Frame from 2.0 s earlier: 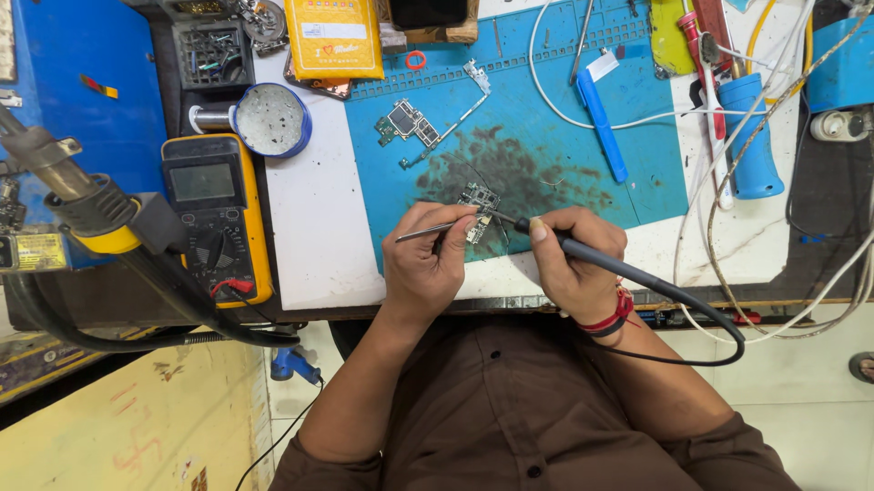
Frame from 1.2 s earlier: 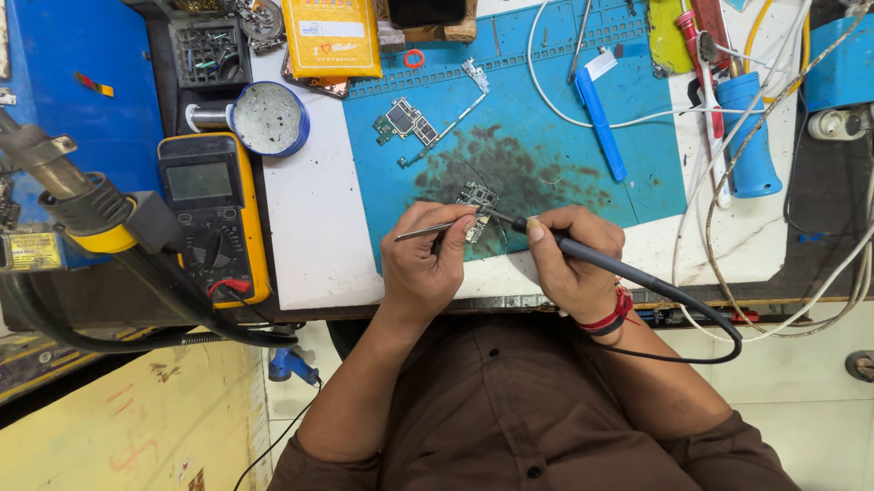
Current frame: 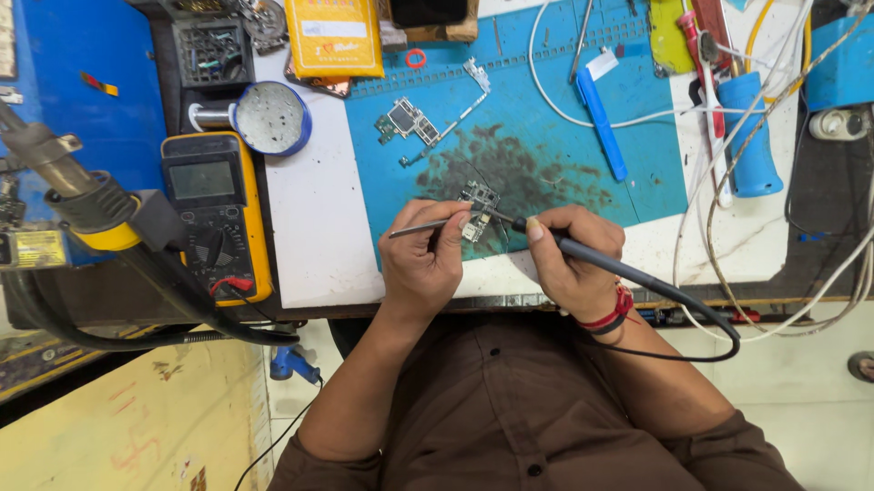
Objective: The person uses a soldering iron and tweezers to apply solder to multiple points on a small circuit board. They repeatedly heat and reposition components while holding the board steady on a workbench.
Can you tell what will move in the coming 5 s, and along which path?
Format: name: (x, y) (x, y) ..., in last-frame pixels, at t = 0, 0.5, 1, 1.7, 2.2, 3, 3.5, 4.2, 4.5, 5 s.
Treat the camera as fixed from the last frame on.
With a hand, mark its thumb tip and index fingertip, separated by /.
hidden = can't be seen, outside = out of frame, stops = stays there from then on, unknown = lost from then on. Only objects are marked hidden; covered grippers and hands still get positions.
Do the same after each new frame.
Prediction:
soldering iron with dark grey handle: (567, 245) (569, 249) (570, 247) (572, 251) (574, 250) (576, 246) (565, 272) stops
right hand: (532, 221)/(538, 226) (536, 221)/(540, 226) (535, 221)/(541, 226) (539, 223)/(543, 230) (539, 222)/(542, 228) (545, 219)/(548, 216) (528, 247)/(536, 240) stops

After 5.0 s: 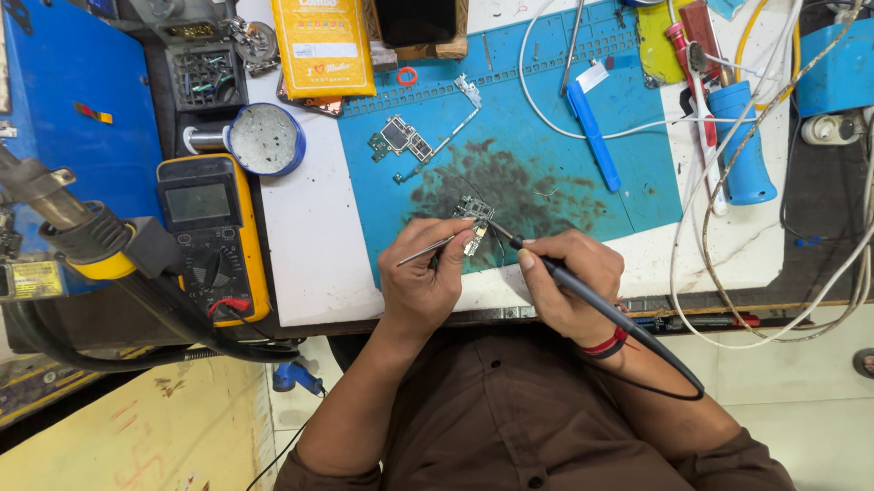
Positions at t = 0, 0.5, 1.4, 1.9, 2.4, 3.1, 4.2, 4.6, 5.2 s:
soldering iron with dark grey handle: (563, 277) (565, 274) (509, 244) (493, 249) (503, 249) (516, 244) (554, 258) stops
metal tweezers: (434, 245) (435, 244) (398, 238) (392, 271) (237, 175) (196, 169) (424, 236) stops
left hand: (469, 233)/(467, 219) (469, 233)/(467, 219) (438, 223)/(433, 211) (424, 245)/(408, 224) (260, 149)/(244, 137) (237, 130)/(233, 126) (462, 221)/(456, 211) stops
right hand: (527, 251)/(532, 247) (530, 250)/(538, 243) (465, 247)/(492, 186) (469, 246)/(472, 195) (466, 243)/(477, 193) (479, 233)/(502, 187) (521, 237)/(526, 230) stops

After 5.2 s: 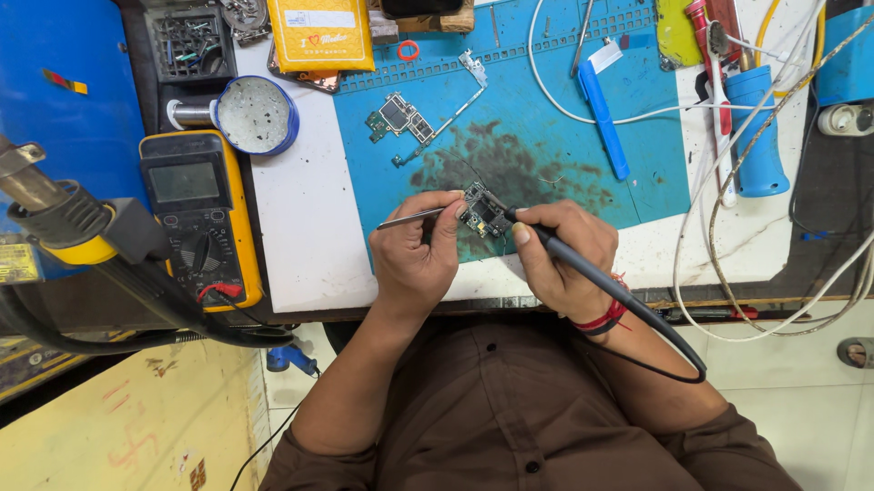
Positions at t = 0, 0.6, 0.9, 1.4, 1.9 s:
soldering iron with dark grey handle: (554, 245) (517, 239) (546, 231) (559, 246) (558, 249)
right hand: (518, 223)/(524, 214) (478, 238)/(497, 191) (511, 214)/(538, 176) (523, 224)/(528, 221) (523, 228)/(525, 223)

